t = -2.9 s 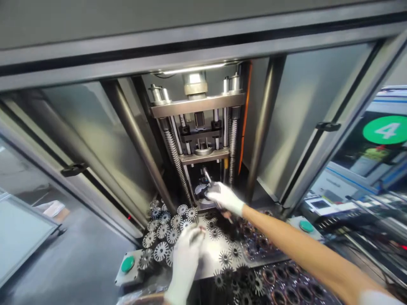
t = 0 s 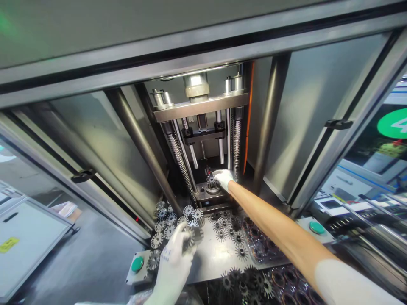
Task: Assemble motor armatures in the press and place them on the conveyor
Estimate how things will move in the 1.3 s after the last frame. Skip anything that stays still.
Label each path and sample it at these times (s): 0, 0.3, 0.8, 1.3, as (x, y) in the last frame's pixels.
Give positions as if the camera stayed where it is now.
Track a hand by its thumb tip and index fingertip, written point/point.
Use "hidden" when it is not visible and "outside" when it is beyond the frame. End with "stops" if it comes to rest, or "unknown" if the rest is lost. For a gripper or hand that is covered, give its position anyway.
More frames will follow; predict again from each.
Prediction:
slotted steel rotor core: (193, 237) (209, 181) (217, 182) (214, 184)
left hand: (191, 244)/(190, 237) (209, 183)/(207, 175) (213, 183)/(215, 179) (177, 304)/(175, 297)
right hand: (215, 175)/(212, 173) (218, 199)/(214, 196) (224, 215)/(221, 214) (231, 210)/(225, 203)

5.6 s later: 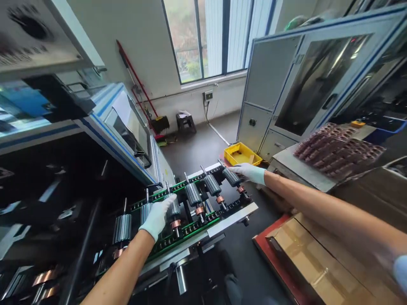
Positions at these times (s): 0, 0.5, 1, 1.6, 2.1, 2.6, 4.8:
armature with teal slots and copper commutator: hidden (180, 194) (189, 190) (206, 241) hidden hidden hidden
armature with teal slots and copper commutator: (193, 194) (193, 194) (196, 192) (182, 234) hidden hidden hidden
armature with teal slots and copper commutator: (212, 185) (212, 185) (210, 182) (197, 213) hidden hidden hidden
armature with teal slots and copper commutator: (231, 176) (229, 172) (216, 174) (217, 211) hidden hidden hidden
right hand: (228, 168)/(230, 171) (222, 168)/(220, 174) (210, 169)/(208, 175) (210, 219)/(200, 222) unknown

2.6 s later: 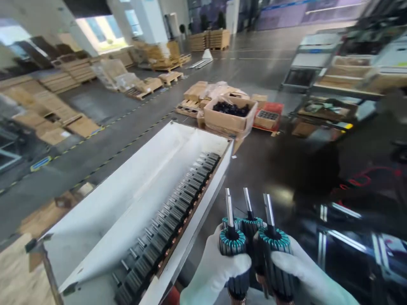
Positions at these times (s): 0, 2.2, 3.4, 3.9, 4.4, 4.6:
armature with teal slots and copper commutator: (277, 259) (210, 152) (213, 149) hidden hidden hidden
right hand: (276, 255)/(247, 231) (205, 152)/(207, 154) (207, 153)/(207, 151) (203, 159)/(198, 161) (195, 171)/(190, 170) (196, 176)/(192, 174)

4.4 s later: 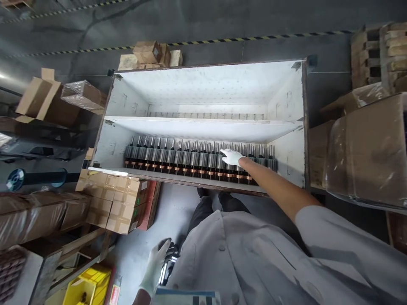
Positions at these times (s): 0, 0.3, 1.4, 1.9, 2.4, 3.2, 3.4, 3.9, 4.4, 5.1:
steel armature with copper commutator: hidden hidden hidden hidden hidden hidden outside outside hidden (55, 281)
steel armature with copper commutator: hidden hidden hidden hidden hidden outside outside outside outside (102, 173)
steel armature with copper commutator: hidden hidden hidden hidden hidden outside outside outside outside (82, 194)
left hand: (172, 238)/(173, 241) (167, 248)/(166, 251) unknown
right hand: (221, 158)/(222, 149) (215, 162)/(219, 153) (221, 149)/(224, 143) (214, 179)/(221, 174) unknown

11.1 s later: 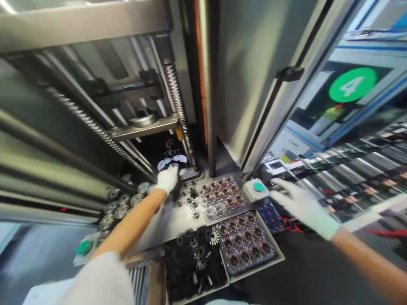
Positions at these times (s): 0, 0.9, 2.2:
slotted steel rotor core: hidden (110, 243) (130, 171)
left hand: (176, 173)/(177, 168) (102, 256)/(110, 238) (136, 174)/(130, 161)

